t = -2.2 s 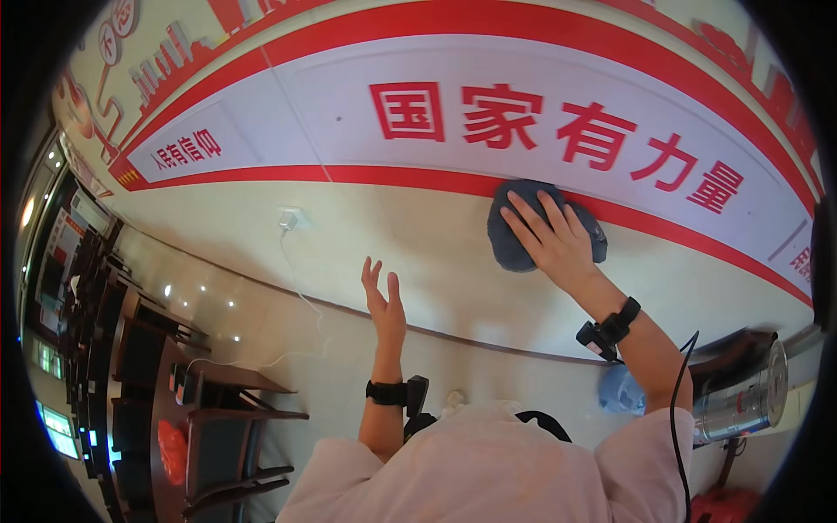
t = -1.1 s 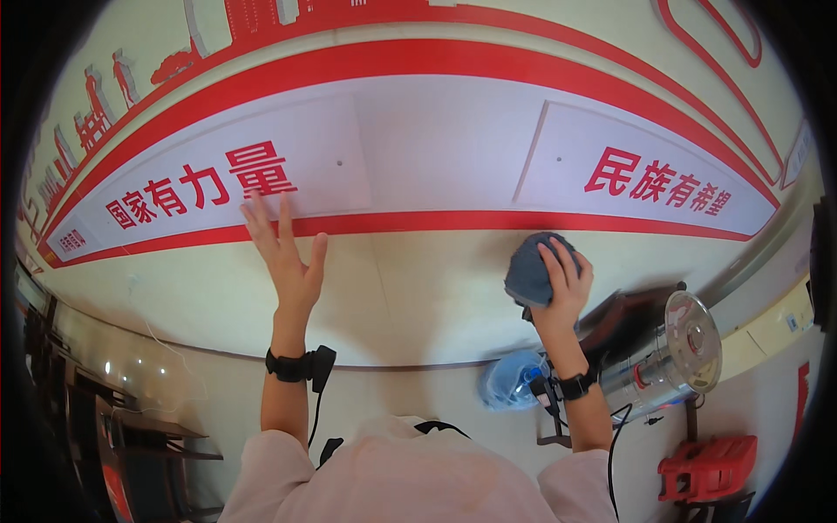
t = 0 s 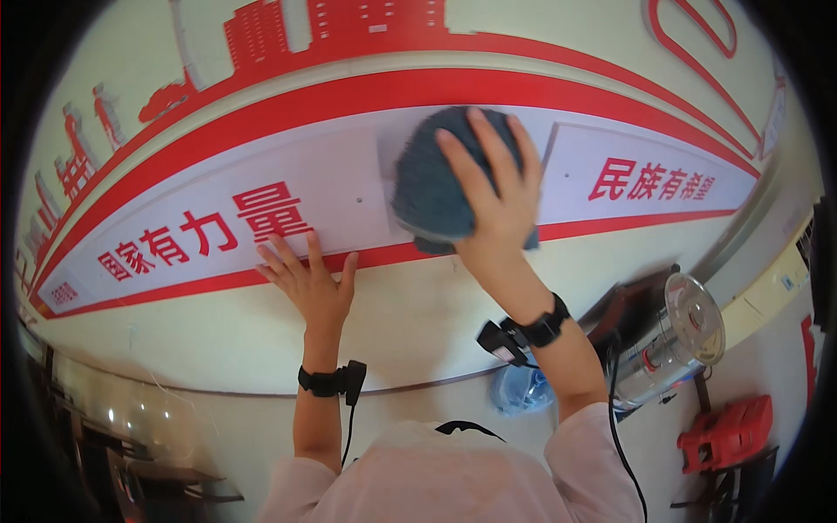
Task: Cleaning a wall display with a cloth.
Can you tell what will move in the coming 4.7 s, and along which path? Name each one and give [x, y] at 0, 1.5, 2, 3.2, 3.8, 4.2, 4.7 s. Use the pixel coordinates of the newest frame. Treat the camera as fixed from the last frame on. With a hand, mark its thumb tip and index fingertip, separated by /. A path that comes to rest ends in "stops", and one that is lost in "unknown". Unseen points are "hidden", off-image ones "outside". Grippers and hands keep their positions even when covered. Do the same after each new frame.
blue-gray cleaning cloth: [460, 178] [568, 141] [637, 155] [615, 154] [570, 153] [645, 162] [645, 184]
left hand: [352, 253]/[309, 226] [356, 253]/[315, 228] [347, 253]/[307, 229] [326, 256]/[286, 236] [332, 253]/[287, 233] unknown
right hand: [447, 188]/[443, 144] [571, 147]/[587, 107] [633, 151]/[648, 121] [605, 164]/[616, 133] [557, 164]/[562, 125] [624, 171]/[648, 135] [626, 184]/[659, 157]

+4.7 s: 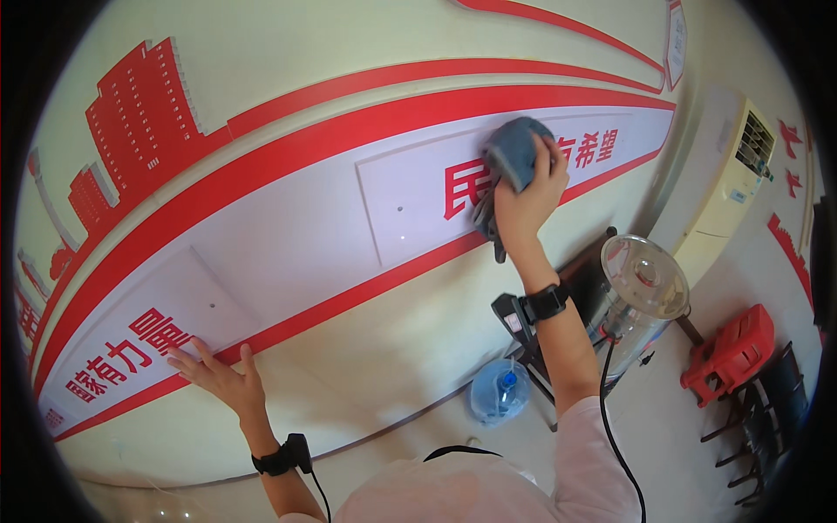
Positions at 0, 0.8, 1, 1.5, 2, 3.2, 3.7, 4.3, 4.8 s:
blue-gray cleaning cloth: [515, 170] [449, 179] [495, 159] [413, 195] [425, 279] [396, 296] [487, 252] [476, 257] [489, 248]
right hand: [496, 178]/[522, 134] [462, 194]/[449, 133] [505, 164]/[502, 116] [402, 212]/[398, 163] [411, 283]/[419, 249] [387, 306]/[379, 277] [474, 258]/[477, 234] [465, 261]/[460, 234] [478, 253]/[478, 220]

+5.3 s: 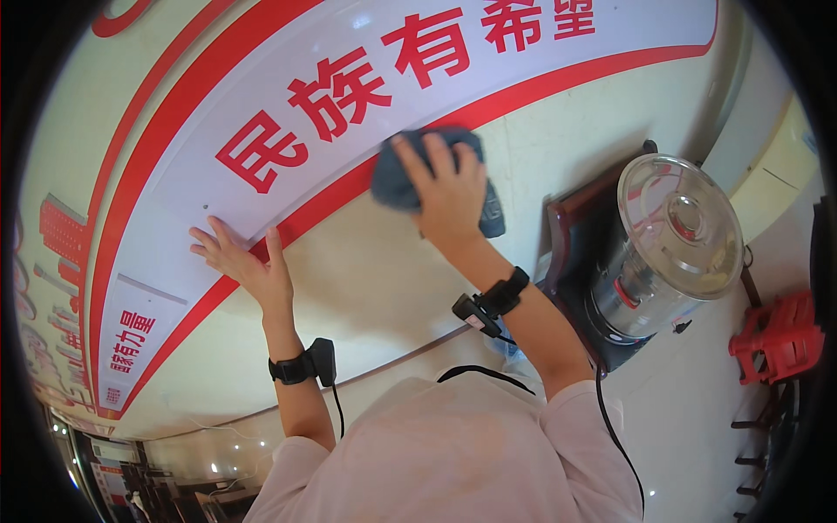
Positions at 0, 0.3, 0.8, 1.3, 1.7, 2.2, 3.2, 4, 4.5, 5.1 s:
blue-gray cleaning cloth: [432, 175] [392, 195] [389, 216] [389, 225] [474, 170] [268, 93] [420, 4] [420, 18] [540, 4] [510, 42]
right hand: [413, 188]/[395, 145] [381, 207]/[356, 165] [376, 221]/[344, 196] [391, 243]/[350, 216] [479, 178]/[468, 125] [273, 123]/[222, 104] [408, 40]/outside [405, 54]/outside [509, 4]/outside [489, 53]/outside

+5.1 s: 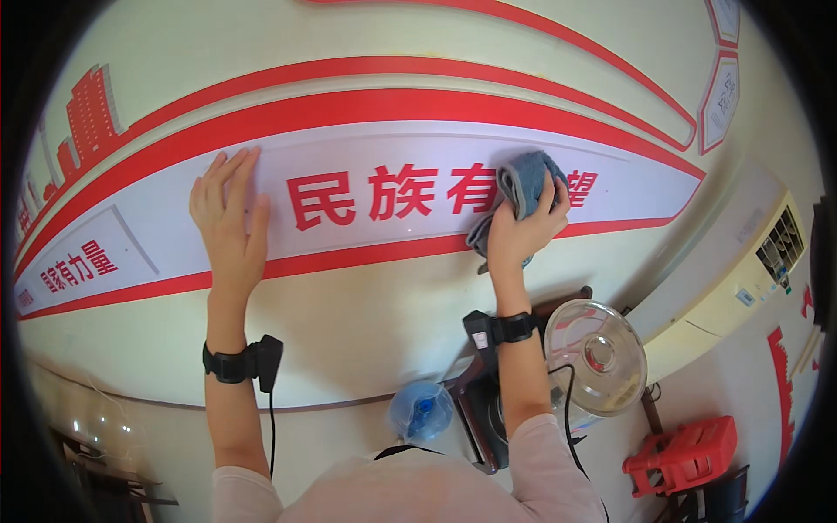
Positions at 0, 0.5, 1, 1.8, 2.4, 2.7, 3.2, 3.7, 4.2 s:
blue-gray cleaning cloth: [523, 199] [364, 262] [365, 277] [449, 263] [472, 260] [578, 236] [572, 187] [555, 174] [637, 181]
left hand: [260, 195]/[255, 152] [264, 201]/[257, 156] [284, 193]/[267, 148] [274, 185]/[256, 142] [271, 185]/[248, 149] [283, 181]/[257, 150] [253, 181]/[236, 156] [237, 193]/[218, 164] [232, 180]/[215, 153]
right hand: [504, 199]/[544, 168] [343, 276]/[320, 259] [353, 295]/[339, 254] [416, 279]/[428, 231] [465, 284]/[464, 236] [571, 230]/[596, 213] [561, 196]/[572, 161] [546, 186]/[541, 152] [633, 181]/[646, 154]

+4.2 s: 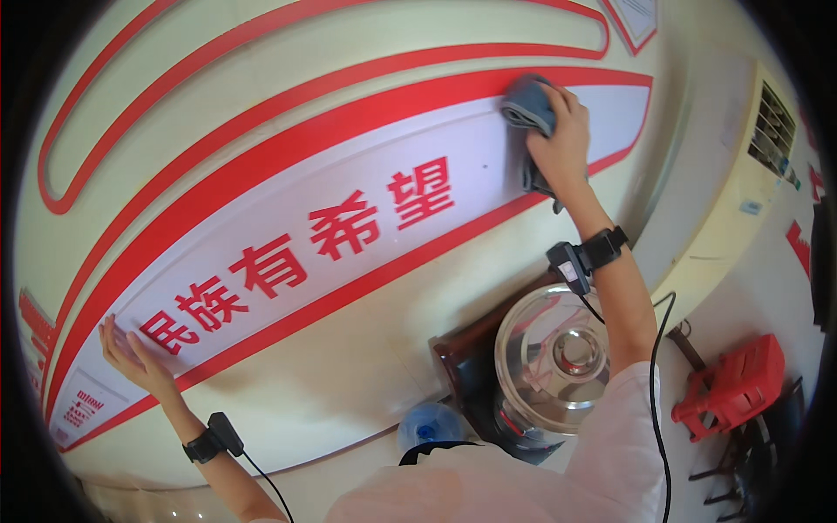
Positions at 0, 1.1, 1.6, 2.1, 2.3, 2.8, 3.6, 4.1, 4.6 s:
blue-gray cleaning cloth: [534, 126] [459, 177] [361, 268] [411, 265] [429, 256] [335, 180] [400, 146] [554, 106] [520, 130]
right hand: [530, 127]/[532, 83] [451, 187]/[455, 141] [343, 284]/[330, 262] [399, 265]/[432, 236] [421, 256]/[447, 226] [326, 214]/[288, 175] [386, 172]/[354, 140] [548, 127]/[544, 85] [492, 146]/[499, 106]

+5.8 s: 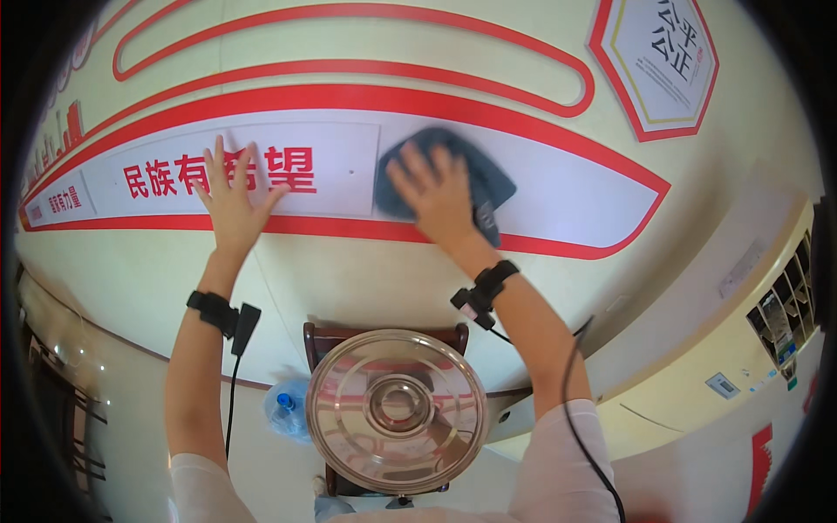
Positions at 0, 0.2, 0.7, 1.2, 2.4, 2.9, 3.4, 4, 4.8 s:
blue-gray cleaning cloth: [445, 180] [443, 230] [444, 161] [631, 194] [629, 207] [572, 255] [599, 246] [577, 246] [504, 242]
left hand: [284, 188]/[249, 137] [349, 192]/[328, 125] [350, 189]/[324, 118] [337, 189]/[316, 117] unknown
right hand: [415, 191]/[399, 167] [426, 246]/[404, 241] [414, 185]/[396, 153] [622, 183]/[646, 165] [617, 201]/[645, 181] [561, 250]/[594, 231] [604, 231]/[626, 237] [578, 235]/[606, 234] [485, 258]/[497, 228]

